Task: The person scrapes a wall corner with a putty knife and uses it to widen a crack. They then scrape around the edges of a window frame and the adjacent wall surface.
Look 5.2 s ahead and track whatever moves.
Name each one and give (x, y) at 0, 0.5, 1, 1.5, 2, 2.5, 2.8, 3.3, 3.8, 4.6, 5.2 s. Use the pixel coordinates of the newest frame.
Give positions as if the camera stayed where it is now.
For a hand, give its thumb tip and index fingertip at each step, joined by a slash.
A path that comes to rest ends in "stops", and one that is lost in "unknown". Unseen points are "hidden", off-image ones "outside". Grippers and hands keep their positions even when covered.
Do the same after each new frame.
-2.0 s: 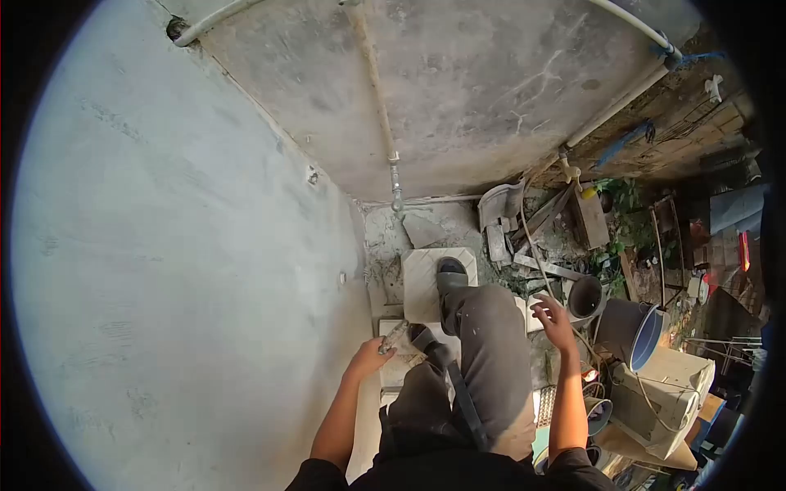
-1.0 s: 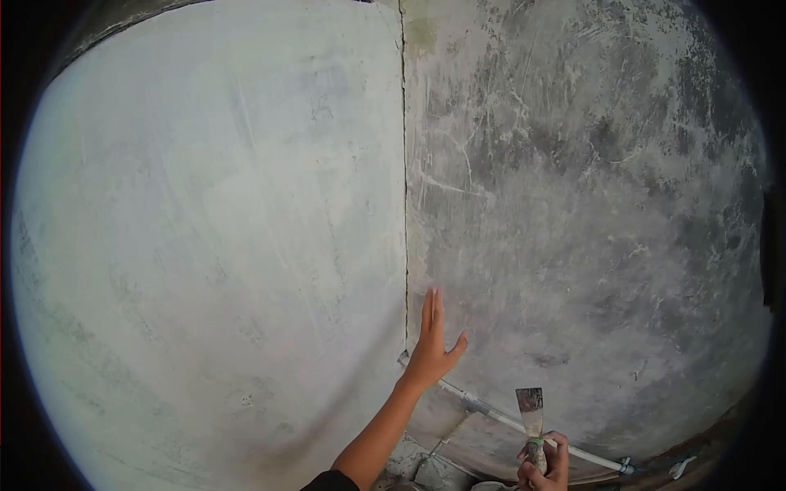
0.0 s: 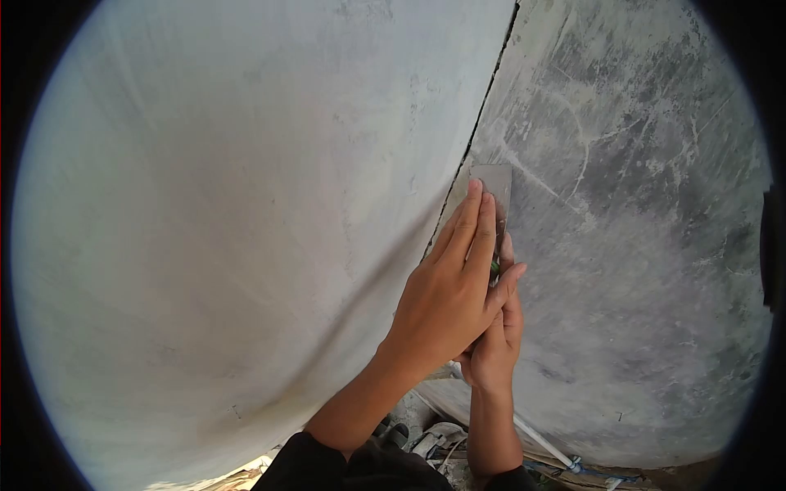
putty knife with green handle: (499, 239) (506, 224) (501, 212) (502, 224) (502, 232) (493, 201) (500, 227) (492, 212) (472, 432) (485, 414) (553, 346)
left hand: (518, 269)/(487, 195) (512, 243)/(495, 176) (506, 241)/(489, 178) (507, 245)/(490, 184) (508, 253)/(491, 194) (502, 232)/(479, 171) unknown
right hand: (490, 293)/(494, 248) (475, 290)/(498, 238) (481, 298)/(502, 245) (473, 289)/(501, 236) (469, 293)/(496, 241) (466, 288)/(492, 237) (464, 297)/(495, 245) (454, 286)/(486, 233) (469, 450)/(477, 422) (478, 440)/(501, 409) (531, 410)/(562, 332)

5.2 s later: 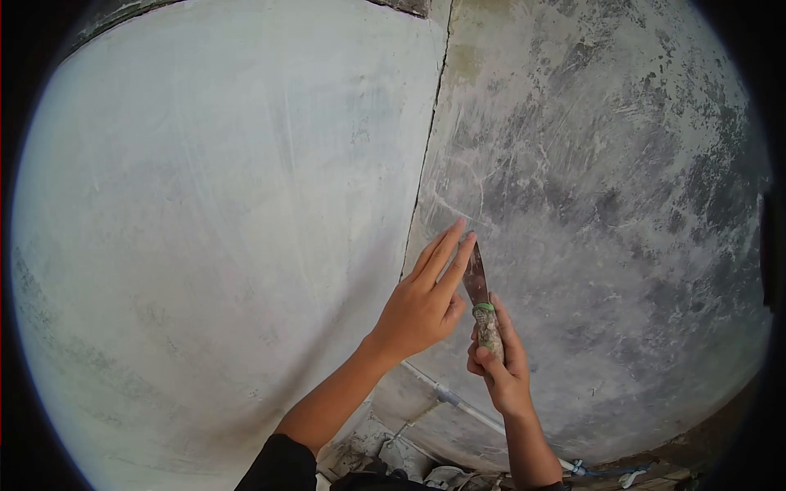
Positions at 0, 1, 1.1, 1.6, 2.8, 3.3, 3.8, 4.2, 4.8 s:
putty knife with green handle: (483, 304) (473, 185) (479, 195) (485, 173) (487, 166) (486, 158) (479, 151) (483, 138) (491, 130)
left hand: (456, 291)/(473, 235) (455, 189)/(456, 136) (460, 199)/(460, 145) (469, 182)/(462, 127) (465, 168)/(466, 118) (466, 159)/(462, 113) (461, 150)/(461, 117) (460, 141)/(455, 95) (469, 139)/(456, 100)
right hand: (477, 348)/(490, 299) (477, 213)/(476, 175) (483, 224)/(481, 183) (491, 190)/(484, 159) (496, 188)/(485, 157) (492, 182)/(483, 149) (488, 179)/(479, 145) (493, 161)/(480, 130) (512, 148)/(493, 126)

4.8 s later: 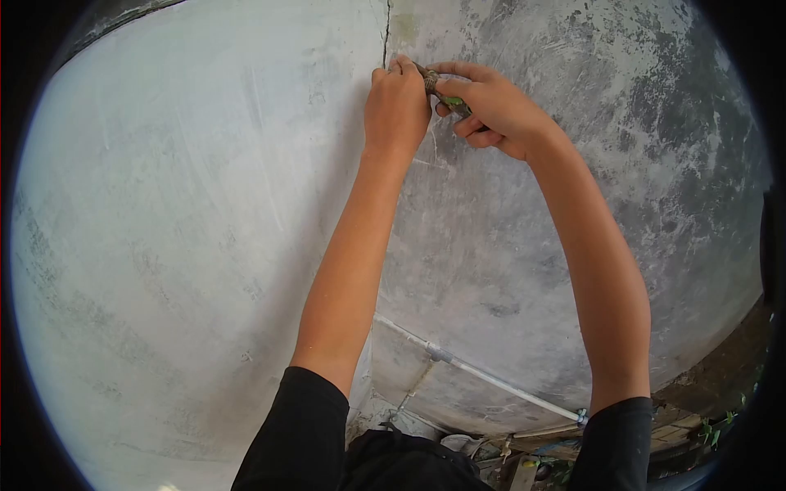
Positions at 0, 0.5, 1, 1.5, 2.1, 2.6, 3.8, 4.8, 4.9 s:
putty knife with green handle: (431, 80) (429, 82) (435, 80) (432, 81) (424, 88) (424, 95) (428, 81) (438, 73) (424, 67)
left hand: (416, 93)/(401, 62) (420, 89)/(406, 57) (420, 89)/(408, 59) (417, 83)/(407, 57) (413, 87)/(405, 57) (407, 93)/(404, 61) (411, 87)/(403, 54) (421, 81)/(412, 55) (411, 73)/(401, 46)
right hand: (445, 87)/(431, 75) (456, 110)/(441, 77) (451, 100)/(444, 69) (459, 103)/(448, 79) (449, 122)/(447, 103) (444, 113)/(438, 92) (435, 101)/(432, 71) (460, 90)/(460, 95) (450, 87)/(449, 92)

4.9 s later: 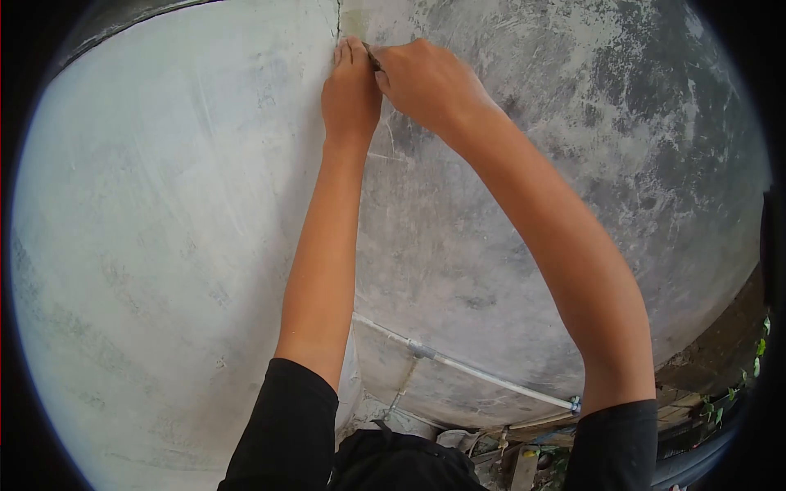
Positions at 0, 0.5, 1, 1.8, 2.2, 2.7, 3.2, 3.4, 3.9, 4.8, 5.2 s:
putty knife with green handle: (373, 60) (445, 354) (422, 378) (357, 64) (353, 144) (356, 171) (340, 172) (380, 341) (386, 388) (354, 316) (337, 79)
left hand: (363, 68)/(351, 42) (390, 308)/(399, 289) (396, 392)/(397, 365) (361, 410)/(364, 394) (354, 400)/(360, 388) (345, 405)/(350, 391) (357, 406)/(364, 393) (354, 410)/(361, 397) (365, 395)/(376, 388) (303, 402)/(309, 385) (302, 402)/(308, 387)
right hand: (397, 77)/(398, 82) (458, 375)/(457, 360) (432, 391)/(431, 376) (390, 110)/(357, 70) (390, 188)/(353, 146) (389, 213)/(359, 172) (363, 215)/(341, 181) (395, 367)/(379, 341) (397, 400)/(388, 407) (355, 338)/(356, 309) (337, 117)/(341, 81)

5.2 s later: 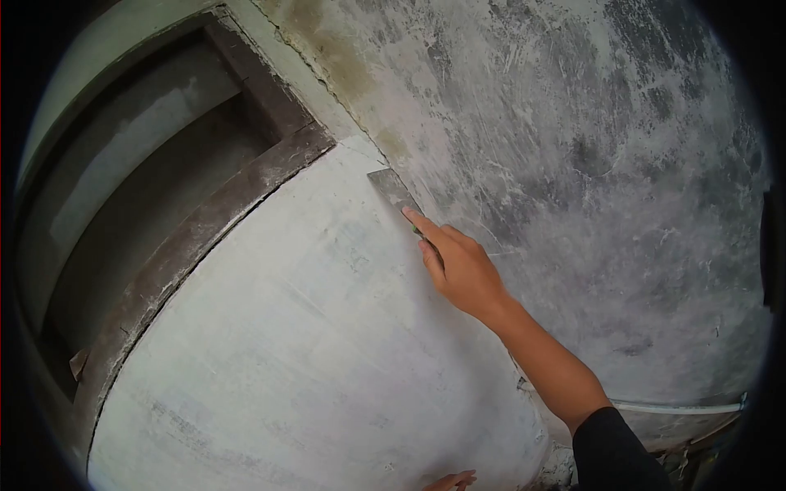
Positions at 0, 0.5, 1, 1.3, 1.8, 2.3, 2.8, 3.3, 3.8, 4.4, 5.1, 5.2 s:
putty knife with green handle: (407, 212) (397, 208) (394, 204) (396, 199) (400, 195) (393, 195) (381, 227) (370, 176) (380, 184) (360, 142) (359, 91) (356, 45)
left hand: (464, 488)/(471, 474) (474, 485)/(482, 470) (472, 472)/(479, 461) (395, 407)/(409, 388) (245, 208)/(222, 181) (254, 202)/(221, 182) (251, 202)/(221, 179) (253, 202)/(223, 181) (252, 206)/(221, 184) (248, 208)/(218, 182) stops
right hand: (426, 248)/(411, 211) (414, 243)/(400, 206) (412, 231)/(398, 200) (414, 229)/(400, 199) (420, 230)/(407, 196) (409, 225)/(397, 190) (395, 261)/(381, 219) (393, 209)/(376, 173) (405, 215)/(385, 183) (371, 166)/(356, 134) (358, 96)/(358, 62) (352, 70)/(352, 23)

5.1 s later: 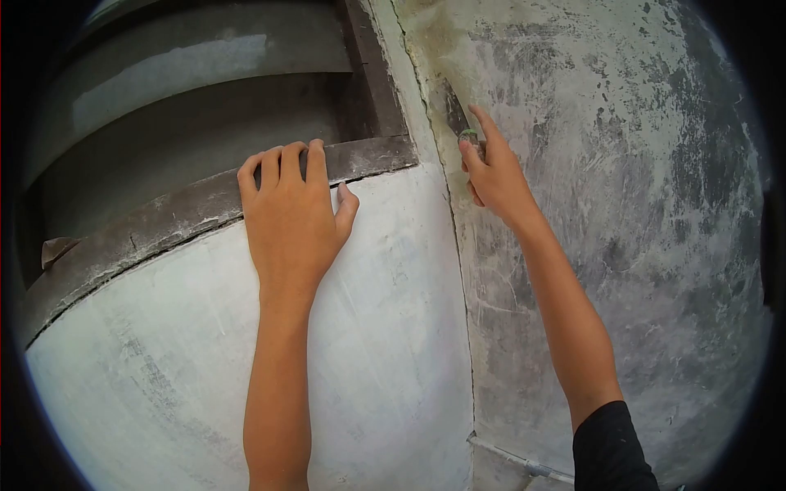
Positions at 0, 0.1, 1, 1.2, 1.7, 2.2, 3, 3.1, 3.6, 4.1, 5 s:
putty knife with green handle: (467, 131) (490, 96) (464, 138) (474, 115) (447, 135) (445, 66) (438, 32) (428, 58) (454, 24) (443, 19) (473, 33)
right hand: (468, 136)/(475, 106) (478, 114)/(494, 75) (464, 161)/(471, 110) (463, 147)/(473, 97) (448, 142)/(446, 97) (450, 80)/(451, 37) (435, 45)/outside (431, 68)/(437, 22) (432, 58)/(436, 14) (440, 38)/outside outside

